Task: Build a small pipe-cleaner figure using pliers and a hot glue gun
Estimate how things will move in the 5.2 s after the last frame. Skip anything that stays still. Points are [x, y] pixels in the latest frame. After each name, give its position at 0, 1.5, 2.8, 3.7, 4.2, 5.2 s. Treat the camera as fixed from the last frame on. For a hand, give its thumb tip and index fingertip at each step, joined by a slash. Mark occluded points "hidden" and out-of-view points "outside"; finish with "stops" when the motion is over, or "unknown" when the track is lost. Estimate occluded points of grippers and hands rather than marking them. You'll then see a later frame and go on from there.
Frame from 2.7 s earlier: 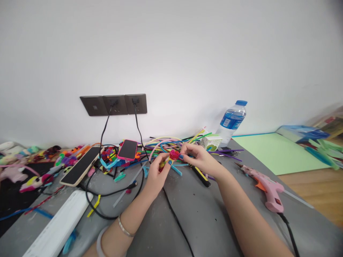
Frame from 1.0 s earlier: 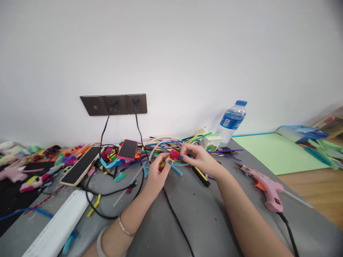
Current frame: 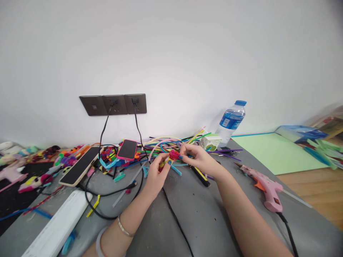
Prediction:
red, yellow and blue pipe-cleaner figure: [170, 158] [167, 157] [165, 151] [195, 190] [204, 205] [222, 221]
left hand: [171, 160]/[173, 155] [170, 161]/[163, 157] [170, 159]/[166, 151] [188, 194]/[195, 187] [201, 216]/[206, 203] outside/[208, 249]
right hand: [181, 157]/[184, 159] [169, 167]/[167, 162] [184, 149]/[182, 148] [201, 138]/[200, 139] [184, 157]/[182, 158] [130, 192]/[130, 194]

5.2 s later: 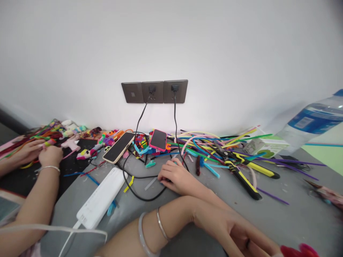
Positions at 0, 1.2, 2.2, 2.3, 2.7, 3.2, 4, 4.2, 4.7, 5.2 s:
red, yellow and blue pipe-cleaner figure: [297, 252] [216, 155] [218, 156] [217, 155] [217, 155] [217, 155] [212, 154] stops
tiny pink pipe-cleaner piece: hidden [241, 138] [238, 142] [237, 140] [240, 141] [240, 145] [249, 144] [246, 142] [228, 149] [245, 137]
left hand: outside [224, 168]/[217, 158] [220, 169]/[215, 155] [219, 168]/[215, 154] [222, 167]/[216, 155] [219, 166]/[217, 155] [215, 164]/[211, 152] stops
right hand: [161, 179]/[160, 181] [238, 140]/[236, 136] [240, 144]/[236, 146] [240, 143]/[235, 146] [241, 142]/[238, 143] [238, 145]/[236, 146] [245, 141]/[243, 143] [237, 144]/[237, 146] [227, 149]/[226, 150] [244, 136]/[243, 135]

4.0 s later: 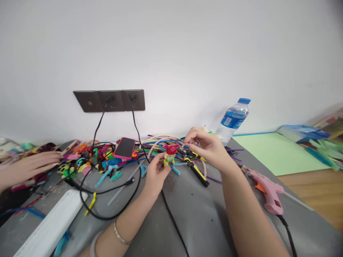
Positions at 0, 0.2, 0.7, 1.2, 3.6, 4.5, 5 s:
red, yellow and blue pipe-cleaner figure: [170, 156] [169, 156] [168, 157] [168, 155] [180, 167] [168, 157] [161, 155]
tiny pink pipe-cleaner piece: [185, 146] [183, 145] [173, 152] [184, 140] hidden hidden hidden
left hand: [172, 166]/[169, 155] [172, 166]/[169, 155] [171, 165]/[168, 155] [172, 164]/[168, 155] [181, 180]/[178, 167] [175, 166]/[171, 157] [170, 160]/[164, 153]
right hand: [185, 144]/[185, 145] [181, 146]/[181, 148] [175, 152]/[174, 153] [185, 139]/[185, 138] unknown

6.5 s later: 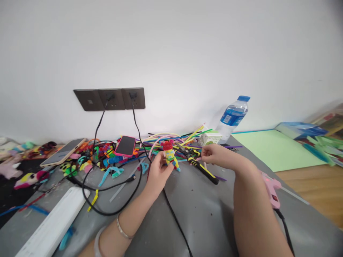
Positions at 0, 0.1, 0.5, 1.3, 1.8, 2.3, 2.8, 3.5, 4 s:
red, yellow and blue pipe-cleaner figure: [169, 154] [170, 155] [172, 155] [179, 162] [172, 155] [175, 157] stops
long light pink pipe cleaner: [204, 161] [203, 161] [198, 156] [194, 146] [199, 151] [209, 161] [214, 171] [207, 165] [207, 160]
left hand: [177, 161]/[172, 156] [178, 163]/[174, 158] [178, 165]/[174, 160] [175, 169]/[172, 166] [173, 163]/[167, 161] [176, 163]/[168, 162] stops
right hand: [203, 160]/[204, 160] [201, 158]/[203, 159] [195, 141]/[199, 143] [196, 128]/[195, 127] [204, 133]/[203, 132] [205, 149]/[202, 147] [203, 164]/[205, 163] [203, 163]/[207, 166] [213, 137]/[216, 140]

